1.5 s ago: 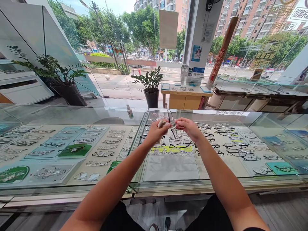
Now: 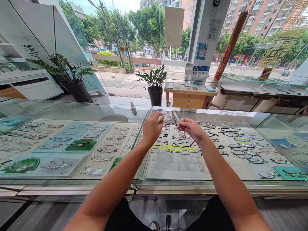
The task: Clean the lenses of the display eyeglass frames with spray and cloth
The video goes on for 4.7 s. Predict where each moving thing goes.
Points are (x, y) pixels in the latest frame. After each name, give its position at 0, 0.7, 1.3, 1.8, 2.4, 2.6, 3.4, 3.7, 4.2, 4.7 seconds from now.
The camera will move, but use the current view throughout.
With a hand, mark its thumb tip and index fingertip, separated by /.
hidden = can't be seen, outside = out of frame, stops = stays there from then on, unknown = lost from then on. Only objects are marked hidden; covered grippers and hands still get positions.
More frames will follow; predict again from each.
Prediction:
black half-rim eyeglasses: (178, 124) (180, 118) (186, 113) (195, 111) (198, 110) (196, 110) (189, 114) (182, 120) (172, 126) (180, 122)
beige cleaning cloth: (160, 119) (173, 129) (170, 127) (146, 119) (131, 130) stops
small spray bottle: (133, 110) (133, 110) (133, 110) (133, 110) (133, 110) (133, 110) (156, 118) (157, 123) (161, 126) (165, 132)
left hand: (162, 118)/(164, 116) (175, 129)/(180, 123) (177, 126)/(177, 124) (148, 113)/(146, 112) (136, 115)/(128, 112) unknown
right hand: (179, 123)/(181, 125) (183, 118)/(185, 120) (188, 115)/(189, 114) (197, 111)/(198, 110) (199, 110)/(199, 111) (198, 112)/(198, 112) (189, 115)/(189, 117) (178, 120)/(178, 122) (170, 127)/(171, 130) (178, 120)/(178, 123)

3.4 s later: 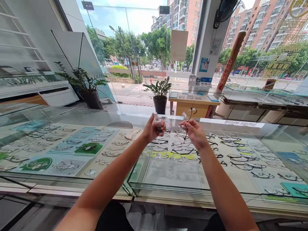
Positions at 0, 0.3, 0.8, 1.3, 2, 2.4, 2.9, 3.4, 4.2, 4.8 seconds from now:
black half-rim eyeglasses: (188, 122) (182, 127) (172, 133) (179, 129) (182, 127) (182, 127) (183, 126) (182, 126) (183, 125) (179, 128)
beige cleaning cloth: (133, 134) (133, 134) (133, 134) (133, 134) (133, 134) (133, 134) (137, 135) (137, 133) (167, 132) (164, 132)
small spray bottle: (158, 124) (158, 129) (162, 132) (164, 138) (118, 118) (114, 124) stops
left hand: (155, 112)/(161, 126) (155, 117)/(160, 134) (165, 124)/(165, 136) (172, 132)/(166, 143) (126, 119)/(123, 117) (121, 126)/(118, 125) (142, 130)/(139, 128) (134, 124)/(133, 123) (165, 122)/(160, 126) (167, 124)/(163, 127)
right hand: (187, 123)/(188, 125) (177, 127)/(178, 129) (170, 133)/(171, 136) (177, 127)/(177, 130) (183, 125)/(183, 127) (183, 125)/(183, 128) (183, 125)/(184, 127) (184, 124)/(184, 127) (185, 123)/(184, 126) (177, 126)/(177, 130)

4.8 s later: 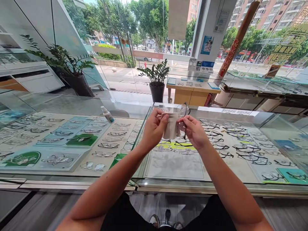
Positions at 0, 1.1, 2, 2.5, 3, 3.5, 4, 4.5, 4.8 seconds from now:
black half-rim eyeglasses: (184, 119) (179, 121) (178, 122) (178, 123) (178, 126) (177, 127) (177, 126) (177, 126) (175, 129)
beige cleaning cloth: (171, 126) (169, 121) (171, 118) (172, 121) (174, 121) (173, 124) (174, 122) (174, 122) (172, 125)
left hand: (171, 115)/(165, 118) (167, 111)/(161, 114) (174, 119)/(167, 113) (175, 120)/(174, 126) (175, 121)/(173, 126) (169, 114)/(170, 125) (175, 124)/(174, 124) (177, 125)/(175, 124) (176, 119)/(171, 126)
right hand: (183, 118)/(182, 122) (177, 122)/(178, 126) (177, 124)/(177, 127) (177, 125)/(177, 128) (177, 127)/(174, 128) (176, 130)/(174, 130) (176, 129)/(174, 128) (176, 128)/(174, 129) (173, 130)/(171, 128)

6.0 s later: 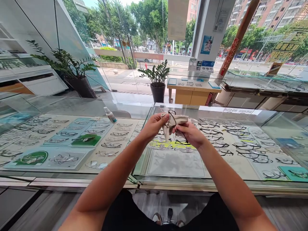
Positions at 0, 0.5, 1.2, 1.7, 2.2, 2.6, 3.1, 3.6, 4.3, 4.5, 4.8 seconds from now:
black half-rim eyeglasses: (176, 126) (174, 126) (176, 125) (176, 125) (174, 127) (189, 114) (185, 116) (184, 116) (184, 117) (183, 117) (181, 119)
beige cleaning cloth: (172, 123) (171, 122) (173, 119) (173, 119) (171, 123) (176, 126) (176, 132) (178, 134) (176, 134) (175, 134) (173, 134)
left hand: (171, 115)/(172, 125) (177, 120)/(172, 122) (177, 124)/(174, 120) (176, 122)/(174, 120) (170, 113)/(172, 124) (172, 115)/(173, 125) (177, 120)/(176, 132) (184, 130)/(181, 133) (182, 126)/(184, 119) (181, 124)/(184, 121) (179, 122)/(178, 130)
right hand: (175, 126)/(175, 129) (173, 126)/(171, 128) (175, 126)/(174, 128) (176, 124)/(175, 128) (173, 126)/(172, 130) (190, 113)/(188, 117) (185, 114)/(185, 119) (185, 115)/(183, 119) (184, 116)/(183, 119) (183, 116)/(182, 120) (180, 118)/(181, 123)

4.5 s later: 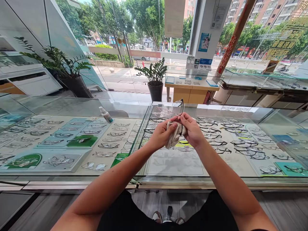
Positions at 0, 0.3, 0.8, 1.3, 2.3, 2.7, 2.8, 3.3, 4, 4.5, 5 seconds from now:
left hand: (179, 123)/(182, 120) (177, 121)/(176, 129) (182, 129)/(180, 127) (183, 130)/(181, 123) (176, 120)/(178, 126) (182, 132)/(180, 128) (183, 132)/(180, 128) (177, 121)/(176, 131) (175, 119)/(177, 123) (182, 130)/(181, 124) (178, 122)/(180, 127)
right hand: (181, 115)/(180, 119) (178, 117)/(178, 122) (179, 117)/(178, 120) (182, 115)/(181, 118) (177, 119)/(178, 120) (180, 116)/(181, 118) (179, 117)/(180, 119) (179, 118)/(180, 122) (177, 121)/(176, 121) (179, 118)/(178, 120) (180, 117)/(178, 119)

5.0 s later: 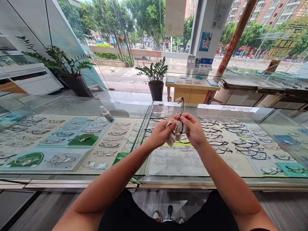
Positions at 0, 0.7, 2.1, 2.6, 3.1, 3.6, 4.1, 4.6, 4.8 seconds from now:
black half-rim eyeglasses: (181, 116) (177, 116) (196, 93) (197, 95) (188, 71) (186, 68) (185, 70) stops
beige cleaning cloth: (174, 132) (171, 131) (162, 92) (164, 93) (144, 83) (143, 83) (146, 81) (148, 82) (149, 82)
left hand: (179, 122)/(181, 127) (174, 117)/(177, 121) (191, 107)/(183, 64) (190, 104)/(185, 73) (176, 81)/(155, 55) (173, 77)/(151, 54) (173, 77)/(158, 59) (173, 78)/(159, 63) (173, 78)/(159, 62)
right hand: (181, 117)/(179, 118) (175, 120)/(175, 120) (198, 96)/(200, 100) (200, 98)/(199, 102) (200, 86)/(215, 62) (193, 83)/(207, 63) (197, 79)/(207, 65) stops

